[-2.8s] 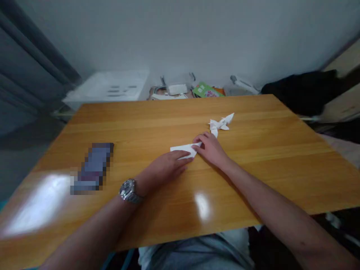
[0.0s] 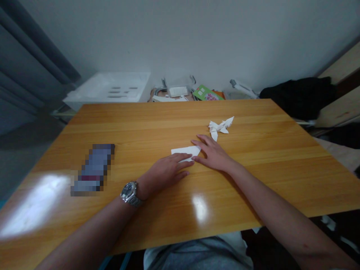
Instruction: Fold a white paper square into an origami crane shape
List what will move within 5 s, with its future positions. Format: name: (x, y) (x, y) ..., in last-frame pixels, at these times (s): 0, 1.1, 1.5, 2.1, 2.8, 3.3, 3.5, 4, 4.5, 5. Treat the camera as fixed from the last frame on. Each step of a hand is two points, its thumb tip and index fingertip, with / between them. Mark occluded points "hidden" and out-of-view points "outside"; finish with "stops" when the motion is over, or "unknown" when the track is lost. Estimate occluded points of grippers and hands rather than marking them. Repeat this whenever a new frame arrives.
folded white paper square: (187, 152) (188, 153) (187, 151) (182, 150) (181, 149) (181, 150) (181, 150) (181, 148) (188, 147) (192, 152)
left hand: (188, 174)/(194, 163) (187, 175)/(193, 166) (189, 175)/(194, 162) (187, 171)/(191, 158) (186, 168)/(190, 159) (186, 167)/(189, 162) (186, 165)/(189, 161) (185, 160)/(182, 162) (182, 152)/(181, 153) (182, 152)/(177, 152)
right hand: (194, 158)/(192, 141) (203, 142)/(197, 138) (200, 148)/(194, 144) (196, 156)/(190, 151) (197, 156)/(192, 156) (201, 157)/(197, 159) (202, 157)/(199, 159) (198, 158)/(196, 159) (195, 156)/(193, 150) (197, 151)/(195, 149)

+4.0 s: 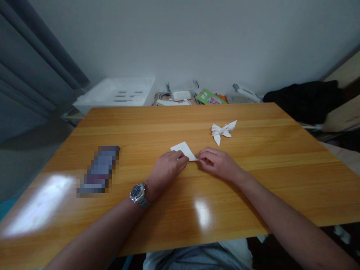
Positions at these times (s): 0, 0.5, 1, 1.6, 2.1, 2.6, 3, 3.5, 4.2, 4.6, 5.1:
folded white paper square: (184, 151) (191, 150) (195, 156) (196, 157) (193, 155) (191, 155) (191, 155) (191, 154) (192, 156) stops
left hand: (188, 163)/(185, 165) (185, 155)/(184, 156) (185, 155)/(181, 155) (189, 173)/(194, 161) (189, 178)/(195, 163) (189, 179)/(196, 164) (189, 179)/(196, 163) (190, 173)/(194, 159) (189, 164)/(188, 159) (189, 164)/(187, 159) (192, 173)/(193, 162)
right hand: (201, 161)/(199, 163) (198, 160)/(196, 153) (200, 154)/(198, 152) (201, 155)/(198, 150) (200, 159)/(194, 154) (199, 163)/(192, 158) (200, 162)/(191, 158) (199, 161)/(191, 157) (204, 172)/(196, 162) (206, 173)/(197, 163) (205, 156)/(202, 157)

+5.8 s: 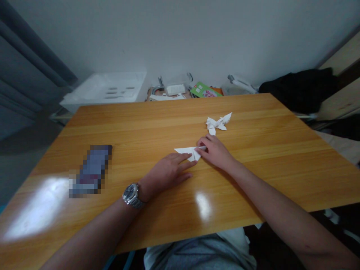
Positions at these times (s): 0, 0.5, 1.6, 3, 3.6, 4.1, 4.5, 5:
right hand: (196, 149)/(199, 148) (195, 148)/(199, 147) (195, 148)/(199, 147) (195, 148)/(199, 147) (193, 153)/(197, 138) (198, 146)/(200, 133) (205, 137)/(203, 132) (195, 152)/(198, 135)

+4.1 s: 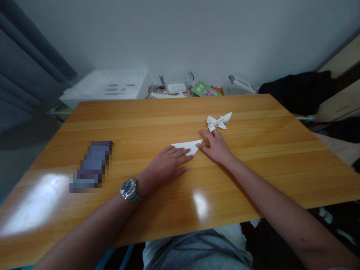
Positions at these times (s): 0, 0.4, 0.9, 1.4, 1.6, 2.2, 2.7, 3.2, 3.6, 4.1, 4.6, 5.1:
left hand: (187, 170)/(193, 158) (188, 169)/(194, 157) (188, 169)/(194, 157) (187, 172)/(193, 161) (187, 172)/(192, 161) (187, 172)/(192, 161) (187, 172)/(191, 163) (188, 171)/(193, 157) (187, 169)/(191, 158) (186, 170)/(192, 157) (184, 164)/(188, 150) (183, 161)/(185, 149)
right hand: (198, 144)/(200, 131) (205, 135)/(203, 130) (195, 149)/(199, 133) (195, 150)/(199, 134) (194, 150)/(198, 134) (203, 139)/(203, 131) (203, 140)/(203, 132) (204, 139)/(202, 133) (204, 139)/(201, 134) (197, 149)/(191, 146) (194, 154)/(190, 150) (192, 158)/(186, 156)

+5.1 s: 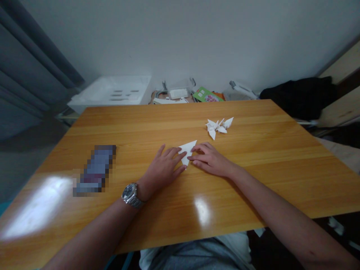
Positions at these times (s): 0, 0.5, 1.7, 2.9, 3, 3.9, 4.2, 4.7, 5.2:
folded white paper square: (187, 151) (185, 155) (186, 156) (188, 151) (189, 151) (188, 156) (188, 157) (189, 162) (189, 163)
left hand: (185, 166)/(187, 154) (184, 166)/(187, 156) (186, 162)/(187, 155) (180, 157)/(180, 153) (181, 157)/(181, 154) (184, 162)/(188, 157) (183, 161)/(187, 157) (183, 165)/(189, 161) (181, 167)/(190, 160)
right hand: (194, 163)/(188, 161) (195, 159)/(187, 153) (195, 156)/(190, 156) (192, 161)/(190, 157) (191, 161)/(190, 158) (192, 161)/(191, 160) (193, 161)/(192, 161) stops

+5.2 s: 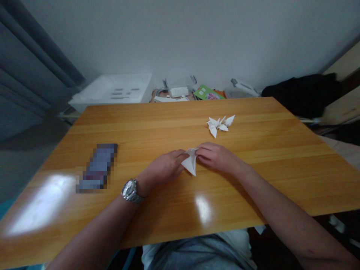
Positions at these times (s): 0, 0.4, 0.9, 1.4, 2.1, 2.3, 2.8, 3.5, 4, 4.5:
folded white paper square: (190, 161) (190, 158) (188, 152) (188, 149) (190, 144) (191, 143) (192, 149) (191, 150) (197, 166) (193, 168)
left hand: (182, 164)/(191, 158) (188, 164)/(189, 160) (186, 163)/(186, 160) (188, 160)/(187, 149) (191, 156)/(182, 145) (191, 156)/(186, 155) (192, 162)/(188, 159) (183, 148)/(181, 151) (190, 159)/(189, 162) (190, 156)/(189, 159)
right hand: (198, 157)/(196, 159) (195, 160)/(194, 160) (192, 161)/(192, 160) (191, 159)/(192, 159) (193, 151)/(195, 134) (194, 150)/(196, 135) (195, 148)/(196, 145) (195, 149)/(198, 150) (191, 155)/(193, 158) (192, 156)/(193, 158)

